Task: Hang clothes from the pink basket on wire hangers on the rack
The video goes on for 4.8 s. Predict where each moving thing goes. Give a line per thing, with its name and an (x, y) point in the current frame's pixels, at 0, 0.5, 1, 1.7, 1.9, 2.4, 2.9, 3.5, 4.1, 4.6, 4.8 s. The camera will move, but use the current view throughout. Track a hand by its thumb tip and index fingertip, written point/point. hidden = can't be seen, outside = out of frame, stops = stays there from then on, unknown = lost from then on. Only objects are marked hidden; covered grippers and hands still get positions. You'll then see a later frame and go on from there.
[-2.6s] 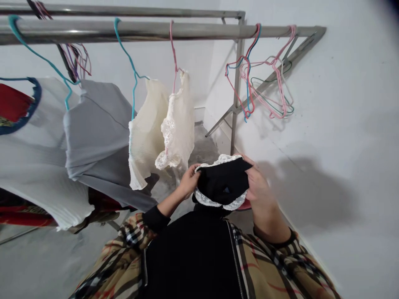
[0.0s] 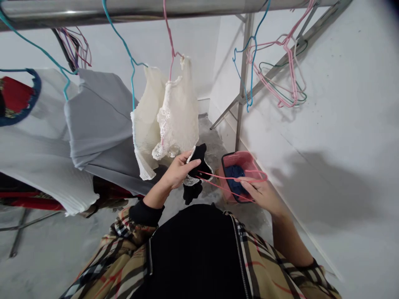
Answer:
black top with white lace collar: (197, 170) (202, 175) (207, 175) (202, 173) (206, 172) (203, 169) (207, 171) (219, 170) (232, 129) (206, 109) (206, 102)
coral-pink wire hanger: (234, 183) (235, 169) (229, 161) (213, 157) (207, 155) (199, 151) (208, 156) (232, 149) (244, 62) (210, 54) (213, 55)
left hand: (201, 160)/(203, 155) (213, 184)/(217, 176) (201, 168)/(203, 162) (180, 164)/(184, 158) (174, 166)/(178, 160) (173, 164)/(174, 158) (182, 165)/(185, 160) (174, 154)/(175, 153) (183, 165)/(185, 158) (193, 174)/(195, 170) (203, 179)/(205, 175)
right hand: (242, 183)/(233, 184) (225, 172)/(228, 182) (241, 165)/(241, 163) (232, 161)/(228, 163) (245, 157)/(241, 159) (238, 178)/(235, 175) (238, 164)/(233, 161) (273, 159)/(267, 154) (283, 85)/(285, 75) (221, 84)/(218, 76) (222, 102)/(219, 88)

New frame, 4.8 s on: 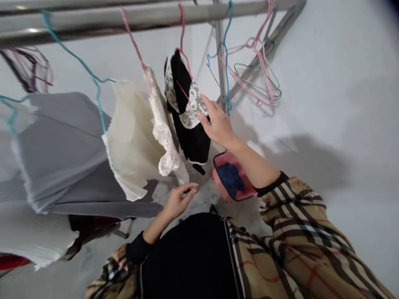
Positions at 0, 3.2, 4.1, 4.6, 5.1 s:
black top with white lace collar: (186, 112) (186, 131) stops
coral-pink wire hanger: (184, 66) hidden hidden hidden (157, 127)
blue ruffled top: (231, 179) outside (152, 265) (152, 247) (143, 248)
left hand: (195, 191)/(198, 186) outside outside/(151, 295) outside/(107, 288) (109, 280)/(115, 262)
right hand: (201, 112)/(197, 97) (145, 265)/(121, 279) unknown

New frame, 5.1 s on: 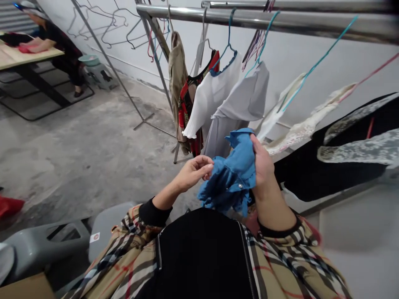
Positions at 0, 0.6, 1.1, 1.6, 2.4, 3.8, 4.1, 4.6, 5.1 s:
blue ruffled top: (231, 174) (212, 174) (197, 176) (201, 175) (224, 177) (218, 192) (214, 190) (215, 183) (209, 183)
blue wire hanger: hidden outside outside outside outside hidden outside (377, 212) (279, 238)
left hand: (214, 166)/(213, 163) (224, 179)/(223, 164) (193, 154)/(192, 154) (196, 166)/(199, 166) (226, 187)/(224, 179) (223, 180)/(216, 181) (219, 172)/(213, 174) (212, 159)/(210, 162) (207, 160)/(208, 162)
right hand: (248, 133)/(237, 146) (218, 141)/(216, 148) (217, 167)/(218, 171) (219, 170)/(212, 174) (226, 168)/(230, 157) unknown

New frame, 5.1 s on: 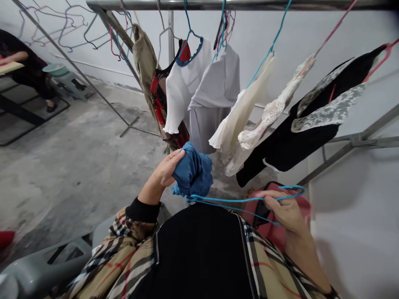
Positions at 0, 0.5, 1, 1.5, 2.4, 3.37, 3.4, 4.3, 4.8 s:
blue ruffled top: (193, 173) (189, 171) (192, 175) (196, 179) (189, 173) (190, 168) (192, 168) (203, 169) (212, 173)
blue wire hanger: (249, 205) (227, 183) (215, 172) (212, 164) (197, 158) (176, 150) (176, 150) (201, 153) (225, 156)
left hand: (187, 151)/(190, 153) (184, 149)/(185, 142) (201, 167)/(204, 154) (197, 168)/(200, 160) (176, 164)/(178, 159) (164, 161)/(165, 157) (164, 161)/(165, 157) (169, 155)/(173, 141) (185, 162)/(184, 144)
right hand: (263, 195)/(254, 195) (239, 182)/(231, 183) (213, 171)/(209, 175) (216, 161)/(210, 161) (224, 168)/(222, 166) (231, 173)/(229, 166) (233, 169)/(232, 162) (235, 172)/(230, 166) (255, 178)/(249, 173)

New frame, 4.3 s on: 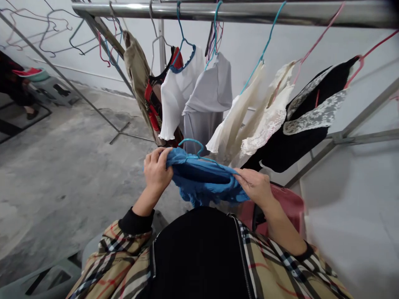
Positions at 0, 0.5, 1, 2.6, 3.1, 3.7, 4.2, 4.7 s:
blue ruffled top: (206, 178) (214, 180) (270, 188) (367, 125) (370, 125) (375, 125) stops
blue wire hanger: (201, 159) (226, 162) (284, 176) outside outside stops
cream lace-sleeved top: (268, 116) (268, 116) (268, 116) (268, 116) (268, 116) (268, 116) (272, 139) (305, 137)
left hand: (166, 162)/(170, 148) (184, 170)/(181, 150) (193, 168)/(194, 169) (209, 176)/(204, 181) (212, 181)/(207, 186) (212, 187)/(207, 192) (217, 192)/(215, 183) (232, 200)/(235, 196)
right hand: (235, 176)/(229, 171) (255, 182)/(248, 176) (307, 211)/(301, 207) (361, 140)/(391, 123) unknown

